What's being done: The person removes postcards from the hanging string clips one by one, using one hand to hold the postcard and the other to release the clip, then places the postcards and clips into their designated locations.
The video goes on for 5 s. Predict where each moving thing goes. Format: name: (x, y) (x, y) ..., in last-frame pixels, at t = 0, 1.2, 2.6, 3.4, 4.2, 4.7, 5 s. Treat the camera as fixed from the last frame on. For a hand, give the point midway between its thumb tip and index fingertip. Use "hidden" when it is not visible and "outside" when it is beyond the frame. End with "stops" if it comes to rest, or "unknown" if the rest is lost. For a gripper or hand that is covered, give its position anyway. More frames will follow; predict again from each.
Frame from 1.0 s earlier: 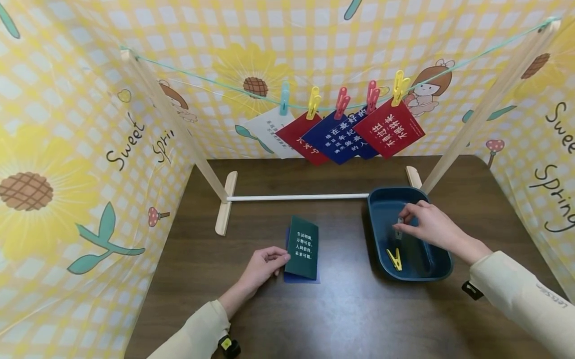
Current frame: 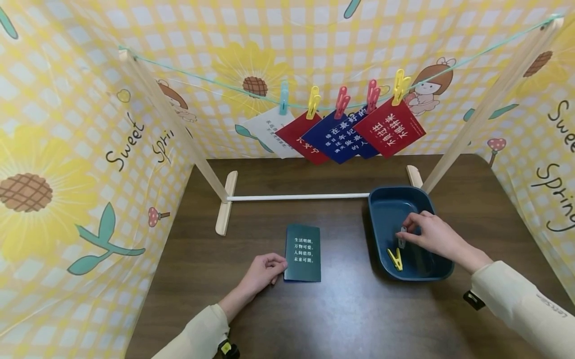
gray clothespin: (402, 239) (412, 248) (415, 264) stops
left hand: (279, 263) (278, 264) (276, 263) (276, 263) (275, 248) (274, 230) (270, 210)
right hand: (388, 231) (394, 241) (393, 250) (393, 242) (371, 228) (359, 214) (352, 199)

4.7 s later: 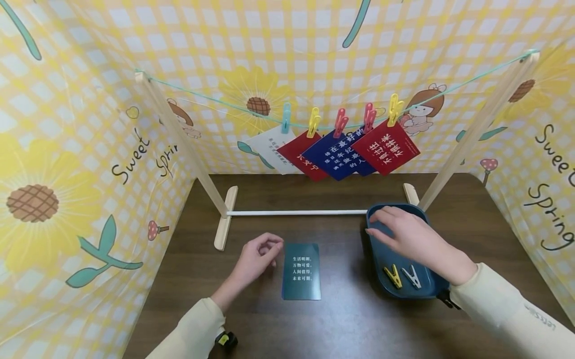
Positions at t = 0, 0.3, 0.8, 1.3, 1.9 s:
left hand: (274, 243) (270, 223) (264, 202) (259, 190) (259, 168)
right hand: (358, 228) (351, 213) (325, 192) (301, 169) (281, 111)

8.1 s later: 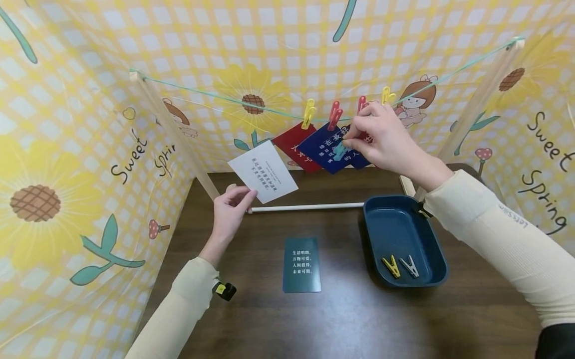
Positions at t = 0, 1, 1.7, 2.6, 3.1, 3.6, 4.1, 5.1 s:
white postcard: (263, 173) (270, 184) (271, 189) (274, 191) (278, 195) (282, 205) (283, 211) (287, 226)
teal clothespin: (341, 151) (353, 174) (362, 185) (368, 189) (369, 191) (373, 197) (375, 206) (382, 220)
left hand: (246, 192) (252, 203) (251, 208) (254, 209) (257, 212) (260, 220) (261, 225) (265, 238)
right hand: (336, 144) (345, 169) (356, 183) (360, 189) (362, 191) (365, 196) (366, 205) (373, 218)

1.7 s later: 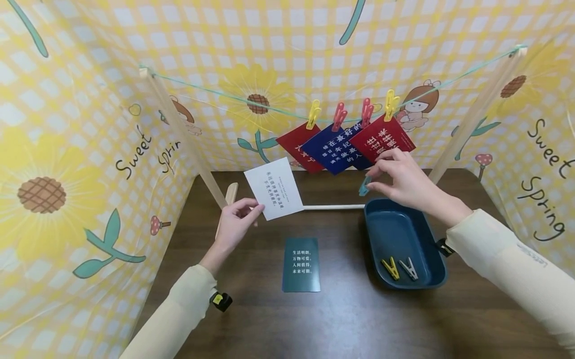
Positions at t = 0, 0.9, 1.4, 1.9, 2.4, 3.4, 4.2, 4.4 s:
white postcard: (274, 188) (276, 191) (280, 194) (284, 204) (285, 210) (289, 225) (297, 245) (299, 249)
teal clothespin: (365, 186) (370, 190) (371, 192) (374, 198) (377, 207) (383, 221) (389, 235) (390, 238)
left hand: (254, 207) (257, 208) (259, 211) (262, 219) (263, 224) (266, 237) (274, 253) (276, 256)
right hand: (358, 184) (362, 190) (364, 192) (367, 197) (367, 206) (374, 219) (379, 232) (380, 235)

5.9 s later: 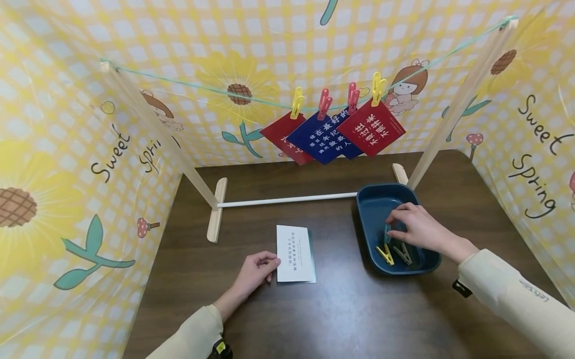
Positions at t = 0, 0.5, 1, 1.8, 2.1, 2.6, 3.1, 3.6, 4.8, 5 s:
left hand: (272, 260) (272, 260) (272, 261) (271, 261) (270, 260) (269, 261) (269, 261) (268, 261) (266, 251) (266, 250)

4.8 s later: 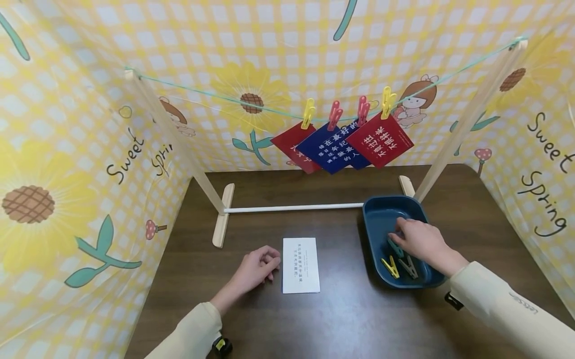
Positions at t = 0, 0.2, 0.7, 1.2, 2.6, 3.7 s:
left hand: (271, 257) (271, 256) (276, 243) (282, 225) (279, 168) (287, 163)
right hand: (381, 234) (378, 235) (370, 226) (360, 211) (316, 146) (300, 108)

